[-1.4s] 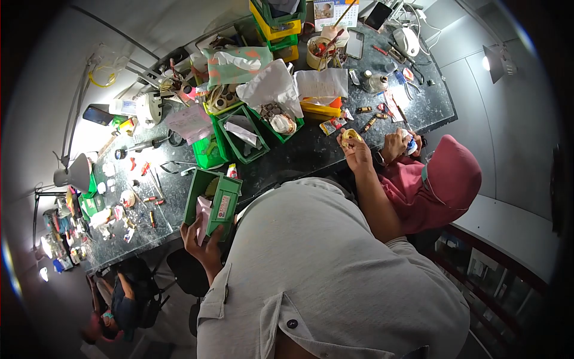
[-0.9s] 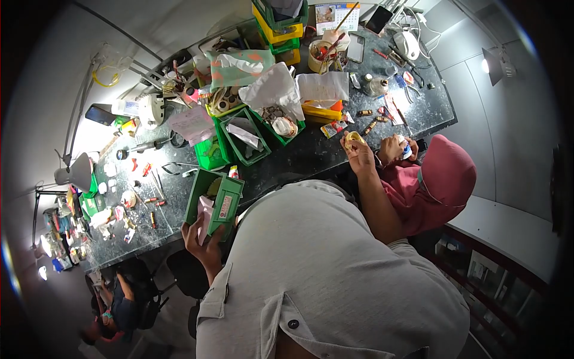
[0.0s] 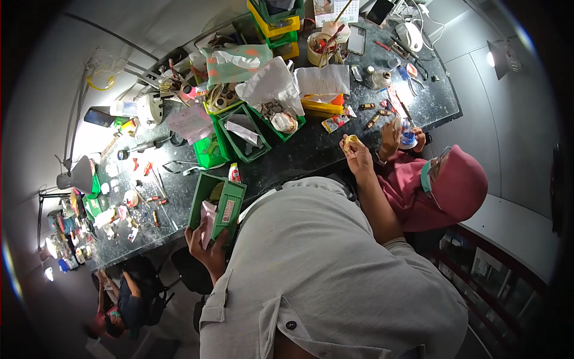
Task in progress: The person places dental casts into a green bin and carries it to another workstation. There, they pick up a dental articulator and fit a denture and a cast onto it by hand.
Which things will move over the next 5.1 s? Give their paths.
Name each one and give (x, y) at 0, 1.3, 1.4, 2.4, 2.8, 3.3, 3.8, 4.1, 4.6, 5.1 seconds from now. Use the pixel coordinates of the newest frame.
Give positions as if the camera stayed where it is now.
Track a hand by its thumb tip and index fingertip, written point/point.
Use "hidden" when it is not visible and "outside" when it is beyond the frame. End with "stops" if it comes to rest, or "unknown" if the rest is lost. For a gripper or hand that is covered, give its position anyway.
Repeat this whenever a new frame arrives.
green plastic bin with pink paper: (216, 207) (217, 201) (217, 201) (239, 198) (245, 202) (239, 203) (227, 199) stops
small yellow dental cast: (350, 143) (349, 138) (349, 138) (389, 122) stops
left hand: (226, 232)/(207, 221) (226, 225)/(207, 214) (226, 226)/(207, 214) (246, 225)/(227, 212) (251, 229)/(233, 215) (245, 231)/(227, 218) (233, 225)/(215, 214) (233, 228)/(215, 216) (231, 226)/(213, 215) (231, 222)/(214, 212)
right hand: (349, 142)/(349, 135) (347, 139)/(346, 133) (347, 139)/(346, 133) (345, 157)/(346, 148) (357, 158)/(379, 139) (375, 136)/(387, 120) (376, 127)/(388, 116) (376, 133)/(389, 122) (372, 134)/(381, 125) (324, 167)/(331, 170)

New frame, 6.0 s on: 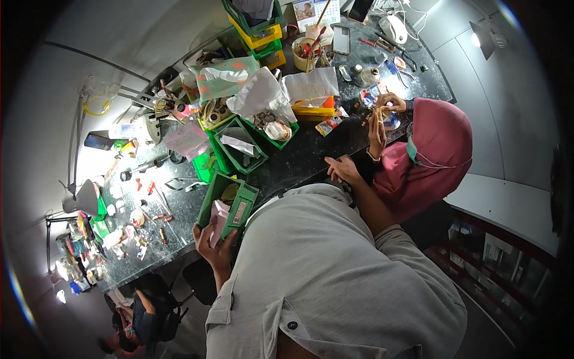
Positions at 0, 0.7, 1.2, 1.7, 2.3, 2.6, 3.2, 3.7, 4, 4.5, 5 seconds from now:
green plastic bin with pink paper: (227, 207) (228, 208) (227, 207) (227, 207) (226, 208) (227, 208) (245, 198) (288, 185) (312, 170) (332, 153) (328, 155)
left hand: (236, 232)/(215, 222) (236, 233)/(216, 222) (235, 232)/(216, 221) (234, 231)/(216, 222) (235, 232)/(217, 223) (235, 232)/(217, 223) (250, 225)/(232, 216) (283, 212)/(276, 192) (305, 196)/(303, 173) (288, 194)/(283, 180) (242, 244)/(241, 244)
right hand: (326, 158)/(330, 173) (326, 157)/(330, 173) (326, 157)/(330, 172) (326, 156)/(330, 173) (326, 157)/(330, 173) (326, 157)/(330, 173) (310, 165)/(314, 169) (313, 176)/(304, 167) (337, 161)/(328, 153) (352, 153)/(352, 142) (310, 200)/(306, 194)

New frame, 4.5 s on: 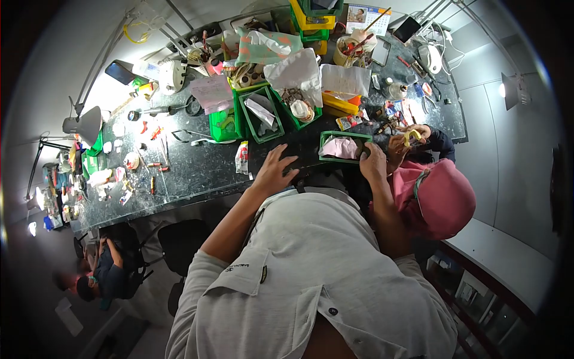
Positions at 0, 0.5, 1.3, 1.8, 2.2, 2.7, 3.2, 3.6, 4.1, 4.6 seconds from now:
left hand: (296, 172)/(295, 157) (232, 213)/(231, 212) (235, 250)/(234, 250) (260, 299)/(263, 300) (294, 294)/(295, 297) (251, 292)/(257, 289) (140, 286)/(138, 262) (117, 271)/(116, 250) (105, 233)/(111, 217) (110, 213)/(118, 206)
right hand: (365, 152)/(367, 143) (317, 182)/(315, 175) (297, 230)/(296, 223) (297, 256)/(301, 240) (289, 240)/(297, 227) (283, 222)/(291, 217) (136, 196)/(132, 208) (114, 197)/(117, 203) (103, 178)/(106, 185) (94, 164)/(102, 169)

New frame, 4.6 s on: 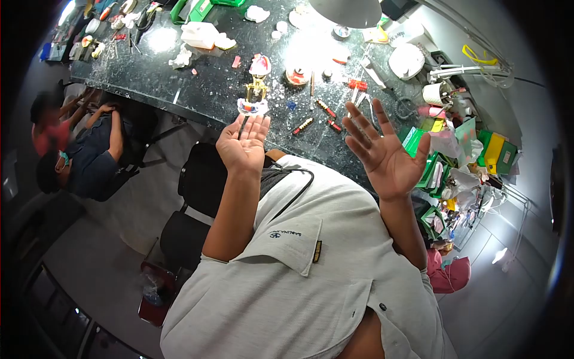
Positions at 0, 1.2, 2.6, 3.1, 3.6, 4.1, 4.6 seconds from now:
left hand: (238, 121)/(244, 114) (244, 103)/(248, 98) (256, 115)/(262, 109) (267, 63)/(258, 71) (272, 63)/(265, 65) (268, 69)/(264, 71) (270, 63)/(263, 69)
right hand: (432, 132)/(373, 100) (422, 122)/(374, 93) (429, 138)/(389, 107) stops

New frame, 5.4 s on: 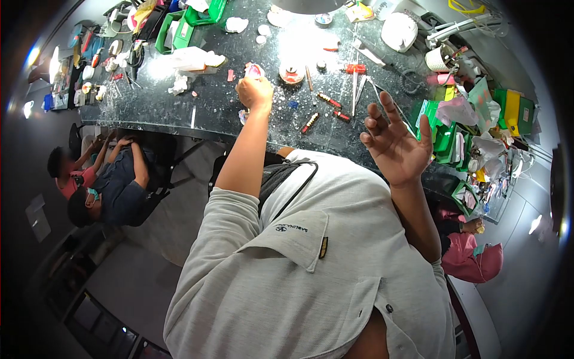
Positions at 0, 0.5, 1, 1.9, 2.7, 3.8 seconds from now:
left hand: (260, 78)/(254, 82) (260, 75)/(258, 80) (259, 74)/(256, 80) (261, 67)/(259, 77) (268, 72)/(264, 79) (366, 176)/(365, 175)
right hand: (427, 115)/(381, 93) (429, 120)/(388, 97) (429, 119)/(385, 96) (430, 121)/(387, 97) (432, 126)/(391, 101) (461, 180)/(437, 167)

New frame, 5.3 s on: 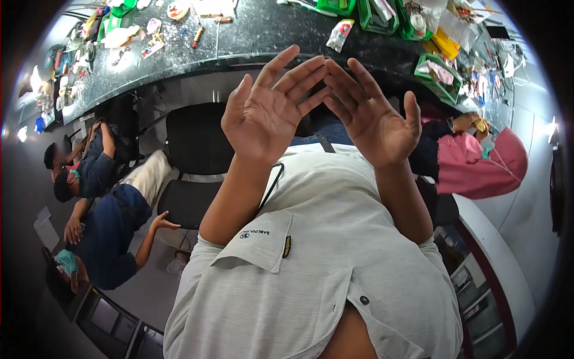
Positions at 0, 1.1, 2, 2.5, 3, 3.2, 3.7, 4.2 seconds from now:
metal articulator with white casts and denture: (417, 22) (417, 22) (417, 22) (417, 22) (417, 22) (417, 22) (420, 23) (455, 47)
left hand: (241, 72)/(296, 49) (407, 74)/(422, 55) (430, 56)/(445, 48) (444, 50)/(456, 45) (419, 47)/(433, 37) (411, 51)/(424, 38) (387, 56)/(401, 39) (418, 54)/(415, 44)
right hand: (414, 85)/(350, 60) (490, 96)/(448, 67) (504, 97)/(470, 66) (512, 98)/(482, 65) (440, 44)/(436, 29) (416, 39)/(419, 17) (418, 36)/(424, 15) (453, 63)/(447, 40)

